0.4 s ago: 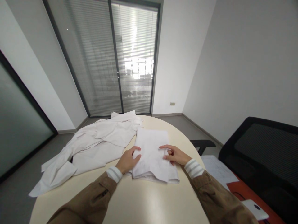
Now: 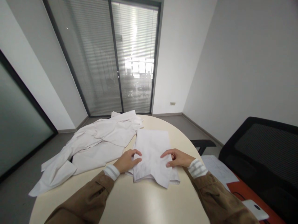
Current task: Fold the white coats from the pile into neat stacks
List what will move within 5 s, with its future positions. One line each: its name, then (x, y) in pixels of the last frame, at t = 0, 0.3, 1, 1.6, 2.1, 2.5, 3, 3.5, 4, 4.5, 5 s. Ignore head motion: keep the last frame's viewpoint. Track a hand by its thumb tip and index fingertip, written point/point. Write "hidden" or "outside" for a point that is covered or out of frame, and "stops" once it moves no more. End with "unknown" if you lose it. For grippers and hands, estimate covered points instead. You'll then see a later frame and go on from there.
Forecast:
left hand: (140, 160)/(141, 156) (139, 167)/(141, 156) (134, 154)/(136, 152) (131, 172)/(135, 168) (134, 172)/(137, 167) (134, 165)/(139, 161) (133, 151)/(133, 149) (139, 144)/(138, 148) (140, 144)/(135, 150) (136, 143)/(135, 148) (134, 144)/(134, 145)
right hand: (166, 167)/(161, 159) (168, 169)/(163, 162) (170, 158)/(167, 154) (167, 172)/(165, 170) (164, 172)/(163, 166) (164, 161)/(164, 156) (169, 144)/(168, 140) (167, 140)/(166, 139) (165, 142)/(168, 148) (166, 141)/(168, 148) (169, 143)/(171, 148)

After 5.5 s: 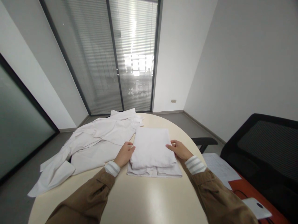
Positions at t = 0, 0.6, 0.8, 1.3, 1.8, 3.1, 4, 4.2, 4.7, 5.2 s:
left hand: (137, 147)/(133, 145) (139, 161)/(137, 148) (139, 167)/(139, 160) (138, 165)/(139, 158) (140, 160)/(140, 156) (136, 158)/(137, 159) (137, 155)/(137, 153) (138, 156)/(136, 153) (136, 158)/(136, 156) (143, 166)/(144, 160)
right hand: (165, 144)/(169, 145) (167, 146)/(169, 141) (166, 149)/(168, 141) (167, 144)/(171, 135) (163, 164)/(159, 154) (173, 145)/(172, 151) (172, 145)/(173, 142) (170, 147)/(171, 141) (168, 149)/(169, 141) (166, 151)/(166, 145)

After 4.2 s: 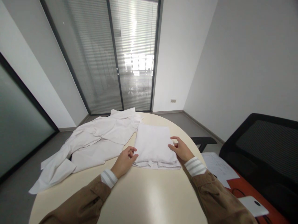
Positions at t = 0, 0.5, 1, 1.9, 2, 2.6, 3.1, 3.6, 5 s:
white coat: (155, 146) (154, 147) (154, 148) (153, 148) (153, 148) (153, 148) (153, 152) (151, 163) (152, 164)
left hand: (138, 154)/(136, 152) (135, 156)/(135, 155) (143, 164)/(144, 158) (143, 165)/(142, 166) (143, 164)/(143, 165) (145, 167)/(144, 168) (145, 179)/(143, 176) (138, 149)/(141, 149) (136, 134)/(134, 132)
right hand: (169, 145)/(170, 140) (167, 147)/(169, 140) (166, 150)/(166, 144) (161, 169)/(159, 162) (161, 168)/(158, 162) (162, 173)/(160, 171) (158, 170)/(155, 168) unknown

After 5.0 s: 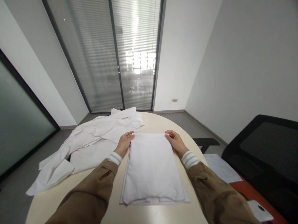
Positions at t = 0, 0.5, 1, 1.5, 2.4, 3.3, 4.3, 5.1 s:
white coat: (153, 166) (151, 164) (150, 161) (150, 157) (152, 153) (151, 153) (151, 153) (152, 151)
left hand: (136, 135)/(134, 132) (136, 133)/(134, 130) (136, 135)/(135, 131) (137, 139)/(136, 133) (136, 150)/(138, 133) (136, 140)/(136, 137) (132, 136)/(132, 137) (139, 142)/(139, 134)
right hand: (165, 135)/(165, 133) (163, 137)/(163, 132) (163, 140)/(162, 134) (164, 147)/(166, 130) (165, 147)/(162, 135) (165, 146)/(161, 138) (166, 145)/(167, 144) (167, 143)/(168, 144)

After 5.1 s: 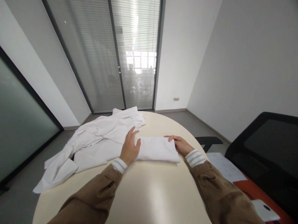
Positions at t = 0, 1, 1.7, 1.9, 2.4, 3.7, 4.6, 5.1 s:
white coat: (154, 149) (151, 150) (151, 146) (160, 139) (169, 128) (175, 128) stops
white coat: (93, 137) (93, 137) (93, 137) (93, 137) (93, 137) (94, 135) (107, 132) (105, 131)
left hand: (141, 140)/(141, 133) (147, 151)/(144, 140) (145, 147)/(140, 136) (144, 146)/(143, 137) (147, 154)/(149, 146) (126, 136)/(128, 136) (114, 134)/(110, 121) (102, 132)/(102, 129)
right hand: (169, 142)/(170, 142) (151, 157)/(151, 142) (151, 158)/(148, 145) (155, 148)/(155, 138) (160, 131)/(164, 125) (158, 131)/(160, 123) (150, 132)/(146, 129) (149, 133)/(145, 130)

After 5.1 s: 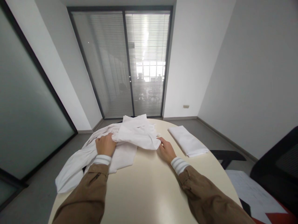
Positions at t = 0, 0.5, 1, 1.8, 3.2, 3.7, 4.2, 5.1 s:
white coat: (116, 138) (121, 145) (125, 149) (126, 153) (140, 148) (140, 149) (141, 150) (143, 161)
left hand: (114, 140)/(113, 136) (132, 148)/(134, 145) (124, 138)/(122, 132) (154, 158)/(153, 153) unknown
right hand: (159, 143)/(155, 140) (161, 137)/(163, 130) (154, 145)/(159, 131) (154, 149)/(152, 143) (166, 128)/(165, 122) unknown

